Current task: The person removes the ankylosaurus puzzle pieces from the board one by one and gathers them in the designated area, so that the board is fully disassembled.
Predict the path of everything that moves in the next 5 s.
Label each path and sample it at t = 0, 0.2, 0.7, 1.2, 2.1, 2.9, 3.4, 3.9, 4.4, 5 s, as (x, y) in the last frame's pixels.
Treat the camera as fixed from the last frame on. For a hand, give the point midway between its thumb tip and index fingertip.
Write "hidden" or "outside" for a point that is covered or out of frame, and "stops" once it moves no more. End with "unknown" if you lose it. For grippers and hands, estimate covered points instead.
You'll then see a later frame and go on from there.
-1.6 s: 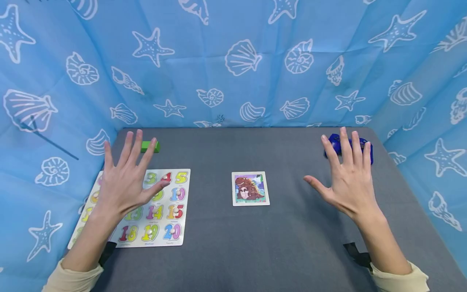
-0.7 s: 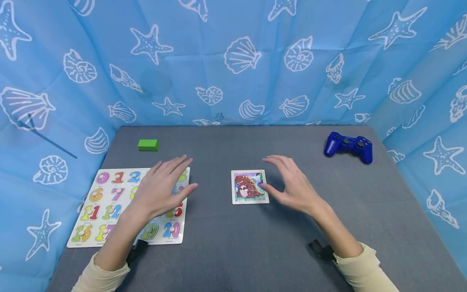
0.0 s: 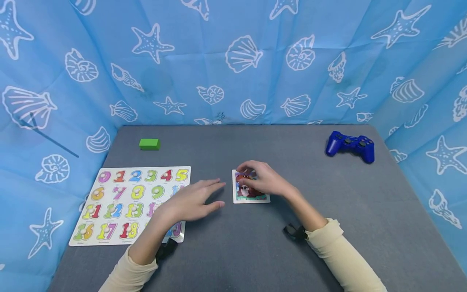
lilac jigsaw corner piece with brown patch: (240, 178) (240, 178) (239, 177) (239, 177) (239, 177) (243, 175) (240, 177) (239, 177) (240, 176) (262, 171)
left hand: (229, 195) (235, 200) (247, 204) stops
right hand: (243, 176) (243, 177) (244, 178) (245, 180) (246, 179) (246, 179) (245, 178) (245, 178) (244, 176) (268, 170)

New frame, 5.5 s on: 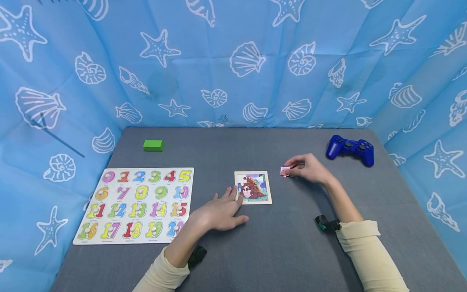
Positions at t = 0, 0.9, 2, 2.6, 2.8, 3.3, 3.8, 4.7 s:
pink-purple jigsaw edge piece: (252, 178) (252, 178) (250, 177) (251, 176) (252, 177) (261, 172) (283, 167) (295, 170)
right hand: (290, 170) (276, 171) (250, 179) (253, 178) (253, 178) (265, 173) (287, 167) (301, 169)

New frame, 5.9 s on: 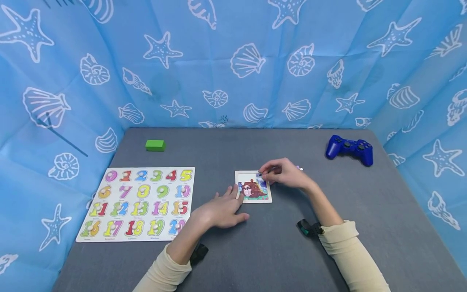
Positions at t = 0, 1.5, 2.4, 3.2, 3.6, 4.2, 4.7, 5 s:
white, purple and green jigsaw corner piece: (260, 176) (259, 175) (283, 171) (309, 170) stops
right hand: (267, 176) (262, 178) (288, 170) (314, 167) (313, 167) (303, 168) (273, 175) (256, 179)

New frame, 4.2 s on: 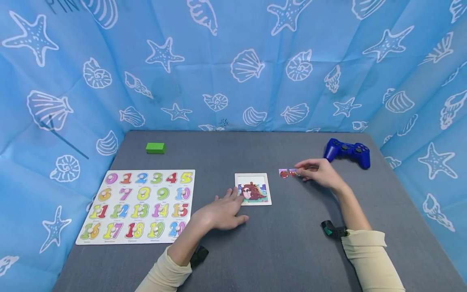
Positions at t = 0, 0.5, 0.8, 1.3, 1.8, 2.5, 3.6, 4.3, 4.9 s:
jigsaw edge piece with dinosaur face: (243, 189) (243, 189) (243, 189) (242, 189) (243, 187) (254, 181) (284, 184) (285, 183) hidden
right hand: (302, 170) (272, 177) (256, 181) (246, 188) (247, 188) (256, 182) (290, 184) (291, 182) (274, 180)

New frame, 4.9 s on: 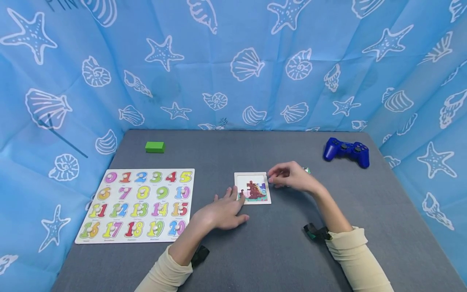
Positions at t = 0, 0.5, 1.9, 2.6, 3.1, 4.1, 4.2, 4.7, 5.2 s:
brown jigsaw center piece: (252, 188) (252, 187) (253, 185) (257, 186) (279, 185) (298, 183) stops
right hand: (274, 179) (255, 185) (257, 186) (265, 182) (287, 182) (301, 179) (301, 179) (296, 178) (277, 181)

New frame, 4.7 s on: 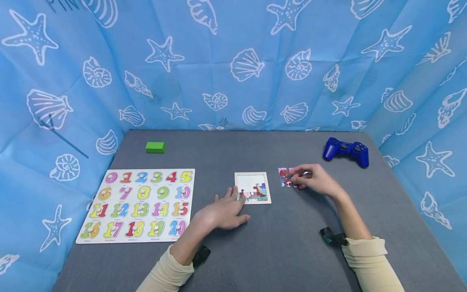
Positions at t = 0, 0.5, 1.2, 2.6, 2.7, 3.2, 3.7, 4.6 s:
blue and brown jigsaw edge piece: (260, 187) (260, 187) (261, 187) (261, 188) (262, 188) (264, 187) (292, 181) (308, 181)
right hand: (296, 178) (277, 181) (263, 188) (266, 190) (265, 191) (268, 189) (296, 182) (313, 182)

